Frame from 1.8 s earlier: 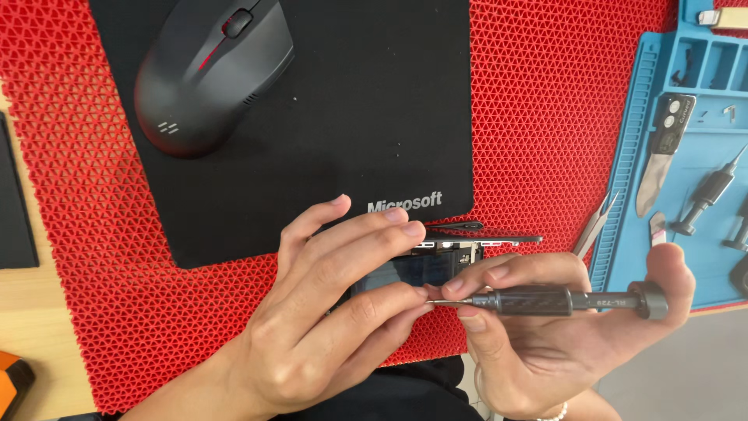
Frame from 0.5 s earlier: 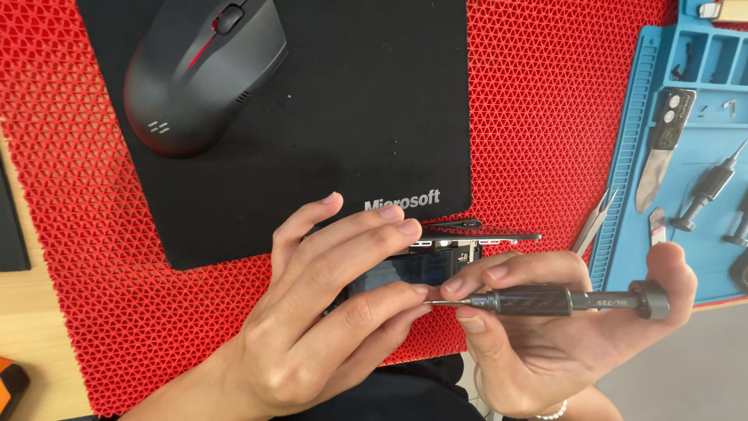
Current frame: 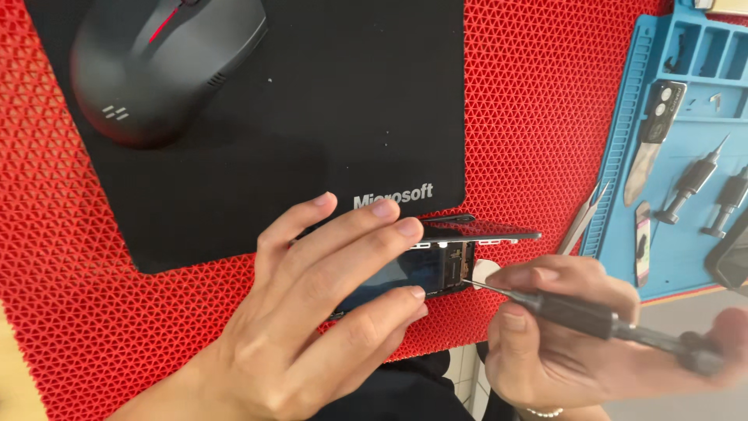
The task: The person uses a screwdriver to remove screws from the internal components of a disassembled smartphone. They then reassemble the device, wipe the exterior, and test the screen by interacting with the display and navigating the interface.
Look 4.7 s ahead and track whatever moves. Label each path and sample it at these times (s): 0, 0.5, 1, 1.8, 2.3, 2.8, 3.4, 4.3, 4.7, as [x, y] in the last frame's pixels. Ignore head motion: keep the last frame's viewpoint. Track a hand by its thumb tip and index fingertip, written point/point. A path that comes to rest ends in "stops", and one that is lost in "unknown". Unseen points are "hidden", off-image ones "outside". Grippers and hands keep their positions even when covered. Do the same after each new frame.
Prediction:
dark gray precision screwdriver: [590, 319] [516, 294] [495, 284] [491, 296] [494, 297] [488, 280] [495, 272] [480, 268] [482, 265]
opened black smartphone: [415, 264] [422, 254] [430, 248] [434, 247] [439, 244] [443, 241] [417, 261] [397, 268] [400, 268]
left hand: [415, 303]/[409, 310] [402, 298]/[420, 295] [409, 301]/[422, 295] [390, 327]/[424, 304] [393, 327]/[428, 302] [394, 327]/[429, 302] [396, 306]/[414, 305] [375, 303]/[400, 305] [368, 300]/[403, 303]
right hand: [515, 299]/[724, 331] [467, 262]/[595, 334] [466, 250]/[545, 293] [474, 285]/[496, 287] [509, 284]/[482, 270] [482, 245]/[530, 287] [477, 276]/[546, 264] [474, 284]/[507, 273] [478, 277]/[509, 262]

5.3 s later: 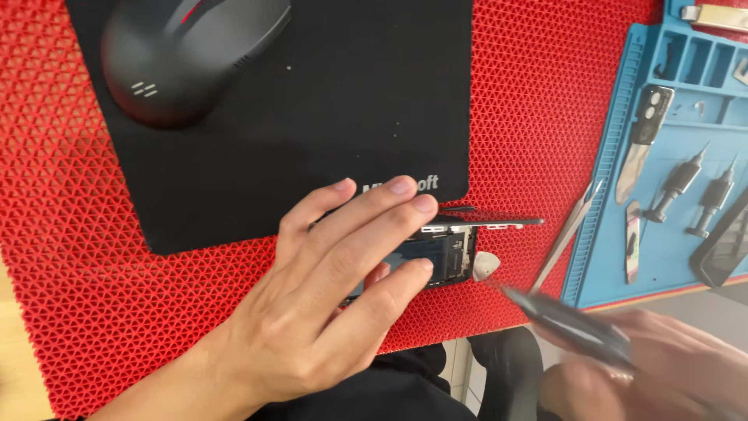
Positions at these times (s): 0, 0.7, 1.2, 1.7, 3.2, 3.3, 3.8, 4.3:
dark gray precision screwdriver: [584, 332] hidden hidden hidden hidden hidden hidden [645, 293]
opened black smartphone: [418, 246] [440, 243] [442, 237] [440, 236] [442, 247] [441, 248] stops
left hand: [376, 265]/[418, 277] [439, 252]/[431, 257] [429, 241]/[426, 247] [424, 231]/[426, 245] [415, 230]/[423, 239] [415, 234]/[424, 239] [412, 240]/[424, 245] [406, 236]/[421, 254]
right hand: [600, 339]/[553, 310] [490, 278]/[461, 247] [470, 261]/[445, 235] [472, 260]/[441, 236] [466, 256]/[433, 242] [467, 255]/[432, 241] [465, 256]/[433, 243] [617, 303]/[688, 296]

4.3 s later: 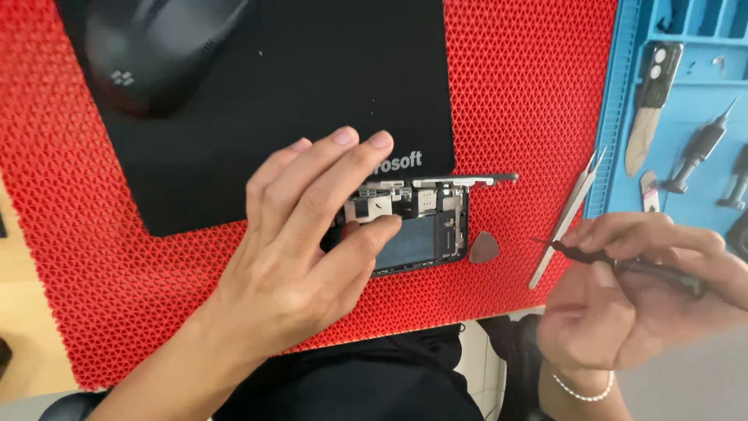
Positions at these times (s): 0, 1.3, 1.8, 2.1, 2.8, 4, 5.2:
dark gray precision screwdriver: [631, 265] [449, 35] [619, 214] [508, 251] [497, 254] [503, 272] [504, 271]
opened black smartphone: [401, 230] [388, 223] [396, 226] [394, 233] [373, 234] [380, 234] [383, 233]
left hand: [366, 214]/[385, 232] [361, 243]/[380, 246] [395, 261]/[388, 249] [407, 281]/[392, 258] [395, 265]/[388, 266] stops
right hand: [605, 279]/[674, 265] [419, 84]/outside [571, 228]/[704, 166] [475, 265]/[591, 204] [451, 273]/[582, 219] [448, 277]/[596, 254] [448, 276]/[594, 257]

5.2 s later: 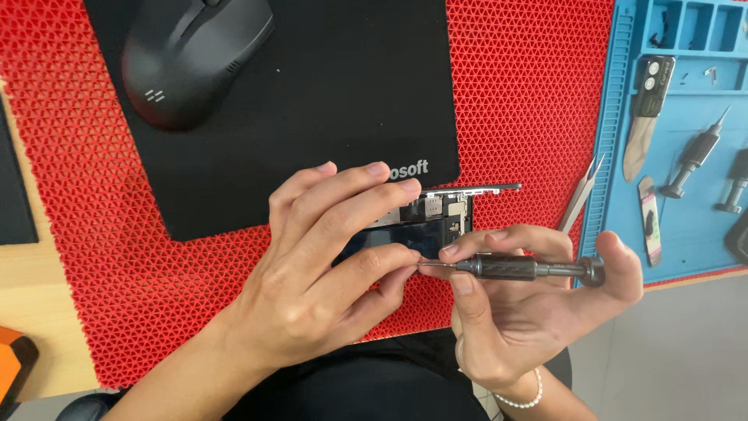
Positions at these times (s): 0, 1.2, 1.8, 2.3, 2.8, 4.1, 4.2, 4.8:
dark gray precision screwdriver: [514, 268] [533, 261] [530, 263] [518, 266] [517, 266] [516, 265] [517, 266] [520, 253]
left hand: [409, 257]/[404, 268] [391, 244]/[400, 257] [428, 263]/[410, 259] [417, 259]/[405, 265] [416, 258]/[406, 267] [417, 259]/[407, 266] [417, 257]/[409, 266] [370, 216]/[382, 194]
right hand: [460, 274]/[599, 252] [483, 259]/[622, 253] [487, 270]/[618, 250] [475, 270]/[611, 260] [473, 271]/[607, 260] [470, 274]/[600, 259] [470, 274]/[599, 260] [480, 244]/[572, 259]

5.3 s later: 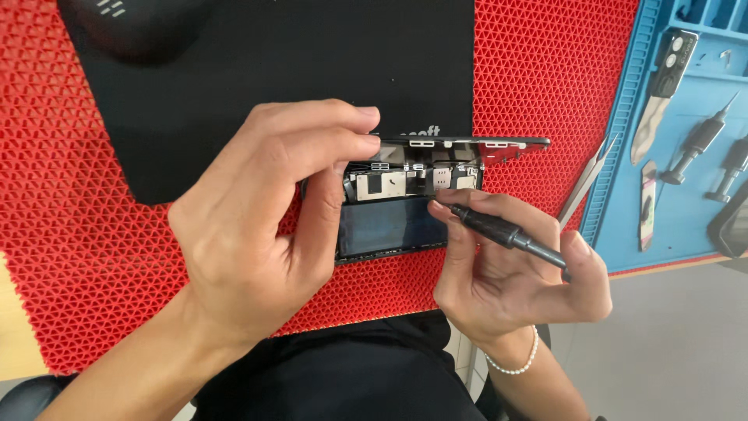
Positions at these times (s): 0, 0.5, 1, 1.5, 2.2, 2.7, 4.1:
dark gray precision screwdriver: [507, 235] [500, 229] [491, 220] [485, 214] [481, 214] [472, 216] [485, 206]
opened black smartphone: [395, 205] [393, 199] [391, 202] [383, 205] [371, 208] [363, 203] [366, 189]
left hand: [333, 154]/[366, 153] [335, 152]/[369, 151] [333, 152]/[372, 157] [336, 160]/[370, 156] [345, 171]/[372, 161] stops
right hand: [471, 214]/[556, 252] [465, 213]/[544, 249] [483, 230]/[547, 213] [498, 241]/[537, 201] [513, 226]/[524, 201] [458, 221]/[518, 217] [476, 213]/[546, 214]

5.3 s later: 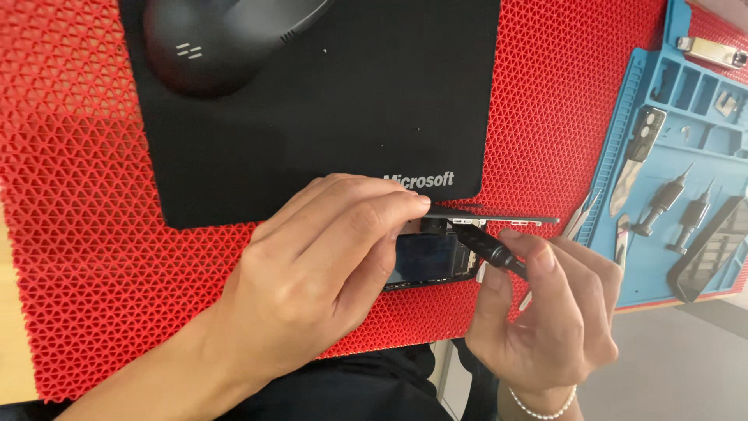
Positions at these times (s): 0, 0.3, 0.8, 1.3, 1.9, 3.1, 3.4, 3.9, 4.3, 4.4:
dark gray precision screwdriver: [493, 251] [489, 252] [492, 248] [646, 168] [551, 110] [534, 270] [536, 275] [543, 280] stops
opened black smartphone: [413, 246] [412, 247] [411, 247] [430, 253] [440, 257] [432, 246] [436, 247] stops
left hand: [388, 227]/[417, 213] [389, 228]/[417, 215] [386, 225]/[416, 215] [394, 251]/[401, 252] [399, 254]/[413, 259] [443, 282]/[439, 271] [435, 279]/[440, 272] stops
right hand: [506, 269]/[541, 253] [510, 274]/[530, 256] [489, 266]/[526, 241] [632, 180]/[697, 178] [562, 127]/[594, 92] [488, 278]/[598, 262] [482, 282]/[602, 271] [487, 286]/[610, 275] stops

